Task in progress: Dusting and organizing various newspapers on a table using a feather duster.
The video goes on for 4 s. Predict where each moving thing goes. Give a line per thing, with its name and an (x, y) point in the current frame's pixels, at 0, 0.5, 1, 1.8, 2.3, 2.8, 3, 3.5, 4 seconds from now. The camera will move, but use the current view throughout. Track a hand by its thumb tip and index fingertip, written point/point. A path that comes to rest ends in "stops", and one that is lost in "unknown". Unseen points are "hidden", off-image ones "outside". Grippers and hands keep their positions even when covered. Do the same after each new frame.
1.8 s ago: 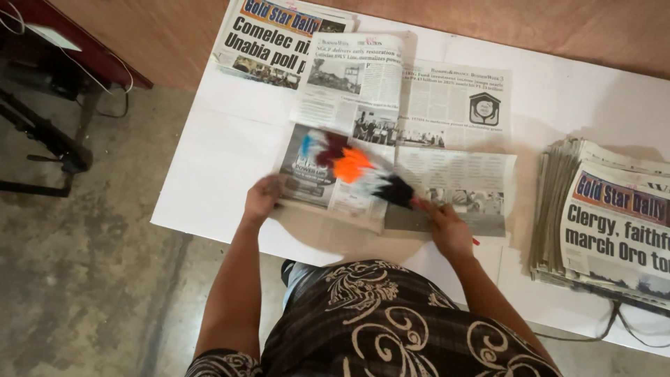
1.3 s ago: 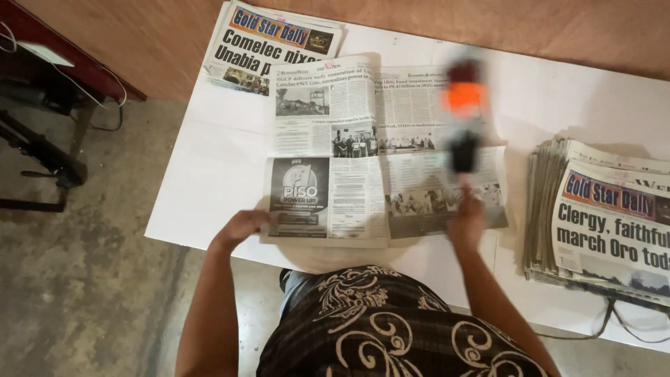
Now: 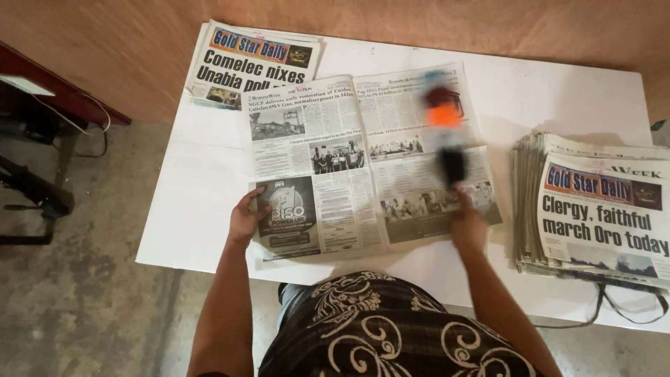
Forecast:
multicolored feather duster: (446, 131) (398, 182) (475, 149) (496, 169) (523, 147) (611, 128) (507, 115) (529, 108) (469, 157)
BusinessWeek newspaper (Disaster hub headline): (366, 162) (365, 167) (358, 174) (375, 174) (372, 175) (380, 176) (372, 181) (374, 180) (367, 184)
left hand: (273, 210)/(265, 191) (266, 207)/(259, 185) (259, 202)/(258, 180) (383, 256)/(388, 228) (380, 253)/(388, 227) (394, 232)/(392, 209) (424, 198)/(414, 177) (374, 188)/(378, 168) (239, 201)/(235, 199)
right hand: (459, 212)/(456, 190) (449, 253)/(443, 232) (470, 231)/(483, 238) (483, 260)/(488, 264) (503, 242)/(510, 250) (477, 226)/(497, 225) (430, 228)/(451, 238) (474, 223)/(461, 238) (464, 231)/(459, 240)

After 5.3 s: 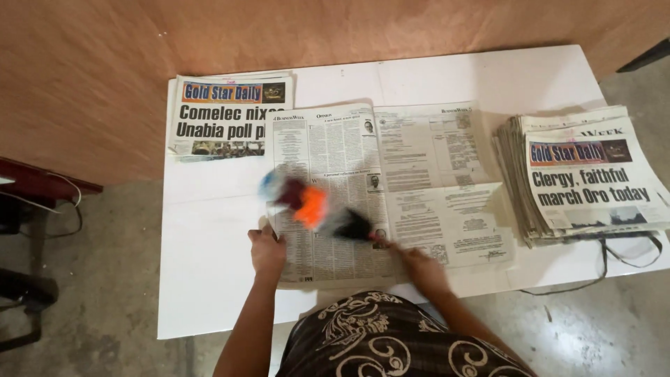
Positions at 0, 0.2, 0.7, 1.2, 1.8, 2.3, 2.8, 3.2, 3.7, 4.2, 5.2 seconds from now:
multicolored feather duster: (320, 210) (444, 163) (338, 206) (493, 147) (518, 115) (497, 91) (386, 74) (291, 111) (299, 208) (470, 139) (328, 224)
BusinessWeek newspaper (Disaster hub headline): (383, 193) (385, 189) (385, 185) (384, 185) (380, 182) (382, 181) stops
left hand: (286, 238)/(273, 237) (282, 234)/(274, 235) (283, 226)/(277, 233) (283, 232)/(261, 215) (278, 233)/(275, 218) (289, 235)/(285, 220) (294, 234)/(297, 224) (280, 218)/(288, 224) (295, 227)/(295, 229) (296, 232)/(292, 228) (290, 233)/(293, 220)
right hand: (405, 257)/(391, 242) (467, 248)/(468, 239) (421, 265)/(416, 264) (474, 234)/(494, 235) (495, 227)/(509, 226) (494, 202)/(503, 214) (375, 209)/(369, 202) (356, 217)/(347, 239) (381, 252)/(369, 235) (466, 220)/(468, 214) (419, 257)/(405, 243)

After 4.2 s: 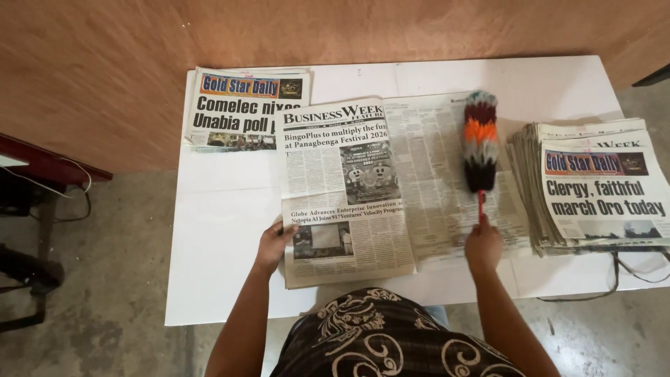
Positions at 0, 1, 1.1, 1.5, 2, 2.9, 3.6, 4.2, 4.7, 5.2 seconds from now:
multicolored feather duster: (481, 145) (334, 222) (364, 204) (492, 165) (508, 155) (496, 104) (437, 119) (445, 146) (441, 178) (445, 183)
BusinessWeek newspaper (Disaster hub headline): (399, 183) (395, 181) (397, 180) (398, 183) (390, 183) (394, 190) (373, 195) (371, 195) (367, 186) (369, 185)
left hand: (302, 229)/(297, 224) (295, 229)/(299, 216) (294, 228)/(299, 215) (294, 229)/(299, 216) (280, 229)/(285, 212) (287, 224)/(293, 211) (328, 230)/(321, 224) (321, 232)/(312, 213) (317, 228)/(290, 203) (317, 221)/(305, 199)
right hand: (473, 226)/(475, 220) (424, 260)/(411, 245) (438, 266)/(429, 248) (495, 251)/(499, 248) (490, 236)/(507, 243) (446, 231)/(446, 223) (423, 229)/(420, 218) (465, 226)/(467, 220) (479, 256)/(485, 263) (485, 255)/(493, 268)

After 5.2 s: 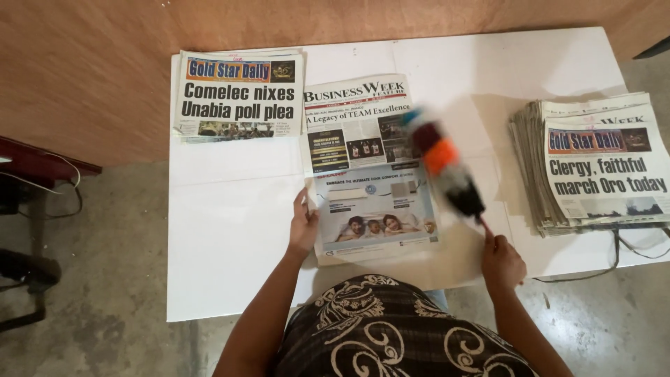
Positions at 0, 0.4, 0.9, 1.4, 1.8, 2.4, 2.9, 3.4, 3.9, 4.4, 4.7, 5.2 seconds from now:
multicolored feather duster: (446, 165) (368, 163) (423, 210) (454, 135) (448, 145) (474, 95) (307, 196) (420, 102) (355, 101) (361, 118) (376, 118) (555, 134)
BusinessWeek newspaper (Disaster hub headline): (368, 170) (368, 175) (377, 164) (369, 188) (368, 193) (386, 189) (330, 177) (298, 197) (258, 123) (251, 102) stops
left hand: (317, 209)/(304, 187) (324, 223)/(330, 208) (305, 167)/(302, 153) (354, 241)/(360, 216) (356, 244)/(362, 221) (353, 225)/(368, 210) (335, 231)/(330, 224) (289, 240)/(292, 230) (250, 154)/(261, 153) (249, 173)/(252, 195) (261, 192)/(267, 201) (381, 193)/(383, 197)
right hand: (487, 237)/(495, 249) (440, 217)/(445, 222) (470, 236)/(467, 238) (469, 233)/(463, 232) (460, 228)/(462, 243) (434, 222)/(430, 221) (394, 228)/(398, 229) (425, 197)/(416, 212) (346, 194)/(335, 206) (347, 200)/(335, 208) (365, 206)/(354, 212) (489, 229)/(481, 223)

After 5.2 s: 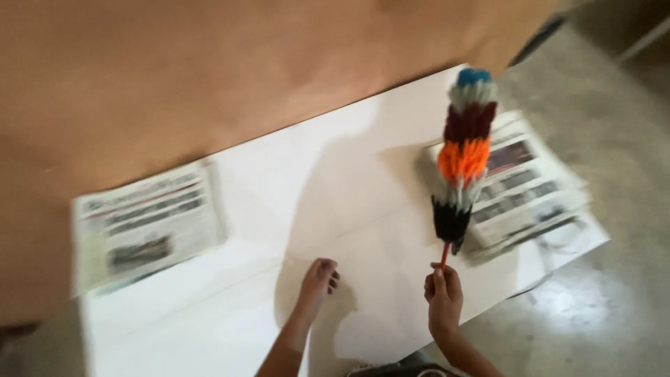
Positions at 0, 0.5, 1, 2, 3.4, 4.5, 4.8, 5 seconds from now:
multicolored feather duster: (462, 170) (585, 146) (562, 135) (409, 191) (460, 151) (357, 207) (357, 220) (316, 259)
Gold Star Daily newspaper (Clergy headline): (513, 188) (514, 183) (494, 184) (363, 270) (363, 261) (367, 256) (365, 261) (369, 262)
left hand: (333, 267)/(337, 269) (504, 241)/(505, 214) (465, 223)/(473, 220) (352, 330)/(346, 309) (307, 273)/(292, 260) (344, 309)/(325, 266) (343, 319)/(322, 266) (344, 324)/(323, 274)
right hand: (440, 273)/(432, 269) (565, 249)/(558, 239) (554, 236)/(548, 226) (457, 257)/(454, 248) (461, 260)/(464, 244) (420, 264)/(415, 249) (415, 287)/(410, 271) (399, 305)/(392, 288)

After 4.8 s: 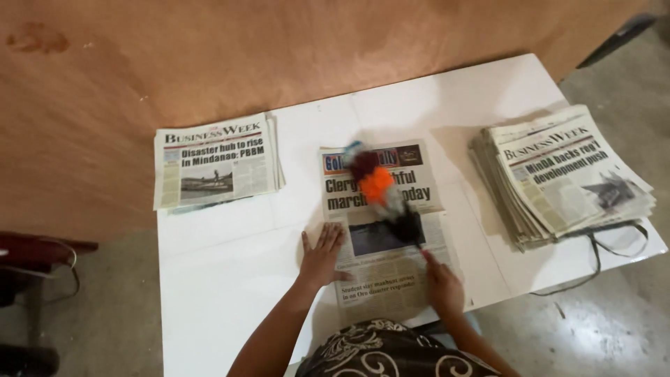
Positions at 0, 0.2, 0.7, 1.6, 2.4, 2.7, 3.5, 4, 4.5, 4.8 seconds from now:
multicolored feather duster: (384, 195) (338, 223) (397, 190) (332, 205) (446, 164) (431, 167) (487, 134) (500, 158) (309, 265) (447, 174)
Gold Star Daily newspaper (Clergy headline): (385, 232) (389, 234) (359, 215) (364, 211) (364, 195) (363, 196) (375, 225) (354, 197) (364, 201) (365, 198)
left hand: (353, 282)/(343, 230) (353, 287)/(342, 238) (331, 256)/(326, 216) (334, 259)/(331, 224) (334, 235)/(344, 218) (373, 276)/(372, 245) (309, 227)/(310, 216) (278, 271)/(241, 254) (271, 271)/(274, 268) (279, 281)/(278, 269)
right hand: (428, 269)/(427, 253) (410, 283)/(406, 266) (440, 270)/(439, 255) (412, 258)/(399, 241) (442, 248)/(459, 254) (424, 255)/(437, 257) (436, 236)/(454, 249) (479, 235)/(489, 244) (398, 277)/(384, 268) (473, 248)/(473, 239)

